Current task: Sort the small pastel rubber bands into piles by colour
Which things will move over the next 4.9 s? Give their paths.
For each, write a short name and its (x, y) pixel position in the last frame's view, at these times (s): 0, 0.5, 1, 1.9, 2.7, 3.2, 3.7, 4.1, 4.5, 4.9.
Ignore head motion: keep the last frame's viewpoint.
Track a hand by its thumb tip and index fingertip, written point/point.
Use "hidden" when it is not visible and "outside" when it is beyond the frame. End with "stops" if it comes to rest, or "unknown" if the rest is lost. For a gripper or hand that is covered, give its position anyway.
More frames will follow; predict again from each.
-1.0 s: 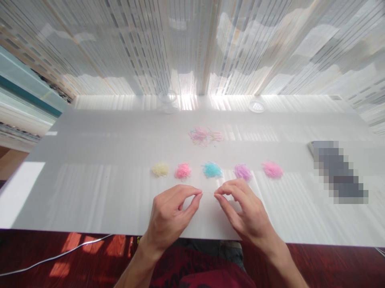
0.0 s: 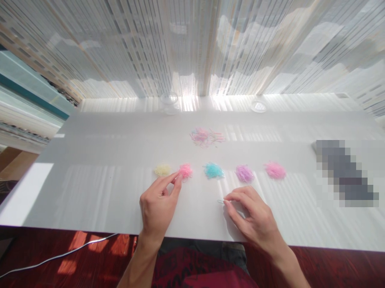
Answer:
clump of mixed pastel rubber bands: hidden hidden hidden hidden (198, 136) (204, 132) (203, 126) (204, 125) (206, 163) (208, 204)
turquoise rubber band: (221, 201) (220, 203) (213, 209) (219, 168) hidden hidden hidden hidden hidden hidden
left hand: (179, 178)/(180, 174) (193, 196)/(196, 190) (207, 210)/(211, 209) (213, 169)/(216, 169) (196, 142)/(200, 127) (207, 138)/(207, 131) (206, 130)/(207, 124) (204, 127)/(206, 131) (203, 198)/(208, 205) (207, 206)/(215, 196)
right hand: (228, 202)/(226, 201) (228, 207)/(225, 203) (220, 211)/(216, 213) (237, 200)/(232, 198) (236, 200)/(230, 200) (236, 198)/(230, 200) (235, 198)/(229, 200) (235, 198)/(229, 201) (233, 198)/(228, 199) (229, 203)/(225, 201)

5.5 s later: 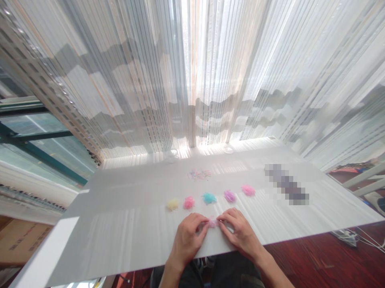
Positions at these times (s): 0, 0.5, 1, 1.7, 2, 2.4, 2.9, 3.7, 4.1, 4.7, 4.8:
turquoise rubber band: hidden hidden hidden hidden hidden hidden (215, 221) (213, 190) hidden hidden hidden
left hand: (207, 224)/(210, 225) (207, 224)/(209, 221) (211, 221)/(215, 218) (211, 220)/(215, 218) (211, 222)/(214, 216) (213, 224)/(215, 221) (210, 222)/(212, 223) (205, 216)/(207, 214) (204, 216)/(207, 215) (207, 229)/(209, 222) (208, 228)/(210, 222)
right hand: (220, 221)/(217, 223) (221, 219)/(218, 222) (222, 219)/(218, 220) (221, 219)/(217, 218) (222, 219)/(218, 219) (220, 222)/(218, 225) (219, 221)/(215, 222) (215, 188)/(214, 191) (221, 192)/(218, 193) (221, 222)/(218, 221) (220, 221)/(218, 222)

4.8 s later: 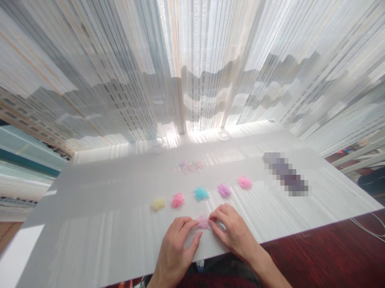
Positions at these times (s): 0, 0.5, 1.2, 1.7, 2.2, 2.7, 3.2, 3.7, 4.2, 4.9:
yellow rubber band: hidden hidden (206, 219) (199, 228) (156, 204) hidden hidden hidden hidden hidden
left hand: (197, 233)/(200, 226) (202, 227)/(205, 221) (203, 223)/(206, 221) (194, 230)/(197, 230) (153, 209)/(154, 205) (148, 209)/(151, 203) (191, 237)/(194, 235) (192, 233)/(196, 234) (199, 231)/(201, 228) (198, 229)/(200, 227)
right hand: (212, 221)/(210, 223) (214, 219)/(213, 223) (213, 221)/(209, 216) (206, 228)/(206, 231) (215, 218)/(214, 222) (214, 216)/(213, 221) (214, 218)/(212, 223) (208, 230)/(204, 228) stops

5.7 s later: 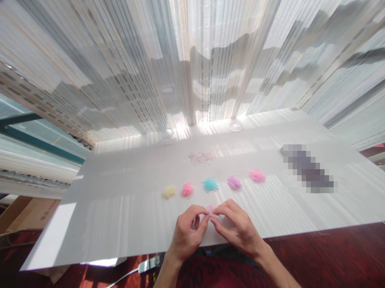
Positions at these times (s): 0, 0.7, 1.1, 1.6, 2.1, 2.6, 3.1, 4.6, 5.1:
yellow rubber band: (210, 214) (211, 214) (170, 192) hidden hidden hidden hidden hidden hidden
light pink rubber band: hidden hidden hidden hidden hidden hidden (216, 212) (259, 176) hidden
left hand: (206, 216)/(208, 215) (207, 216)/(209, 218) (168, 197)/(169, 196) (161, 195)/(163, 190) (205, 215)/(207, 209) (204, 215)/(206, 213) (211, 219)/(212, 211) (202, 214)/(205, 214) (206, 215)/(207, 210)
right hand: (214, 217)/(212, 216) (215, 216)/(212, 218) (218, 213)/(214, 218) (219, 212)/(214, 215) (214, 215)/(211, 212) (217, 214)/(214, 214) (220, 213)/(217, 213) (260, 176)/(260, 176) (237, 203)/(234, 201)

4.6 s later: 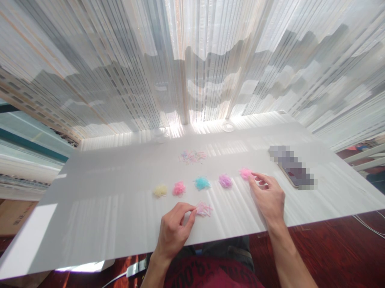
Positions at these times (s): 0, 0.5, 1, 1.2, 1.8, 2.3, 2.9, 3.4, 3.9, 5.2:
purple rubber band: hidden hidden hidden hidden (194, 215) (195, 214) (201, 212) (230, 178) (231, 176) hidden
right hand: (250, 174)/(250, 174) (228, 200)/(225, 198) (205, 214)/(201, 210) (203, 215)/(198, 211) (199, 216)/(195, 213) (201, 215)/(196, 213) (208, 211)/(205, 213) (231, 177)/(231, 179) (232, 177)/(230, 176) (227, 184)/(221, 178)

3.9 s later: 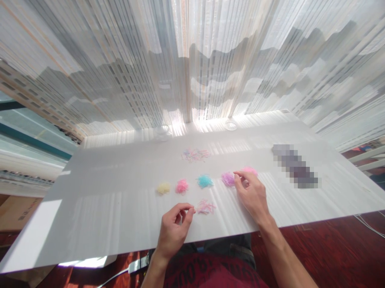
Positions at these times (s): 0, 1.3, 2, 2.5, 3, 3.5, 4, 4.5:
left hand: (192, 209)/(193, 211) (192, 210)/(194, 212) (193, 212)/(194, 205) (197, 214)/(199, 209) (197, 213)/(200, 213) (198, 213)/(201, 214) (209, 217)/(209, 209) (210, 216)/(210, 215)
right hand: (235, 175)/(233, 175) (230, 183)/(224, 177) (231, 198)/(225, 193) (208, 212)/(205, 208) (209, 212)/(206, 211) (210, 213)/(206, 211) (214, 211)/(211, 214) (212, 215)/(208, 211)

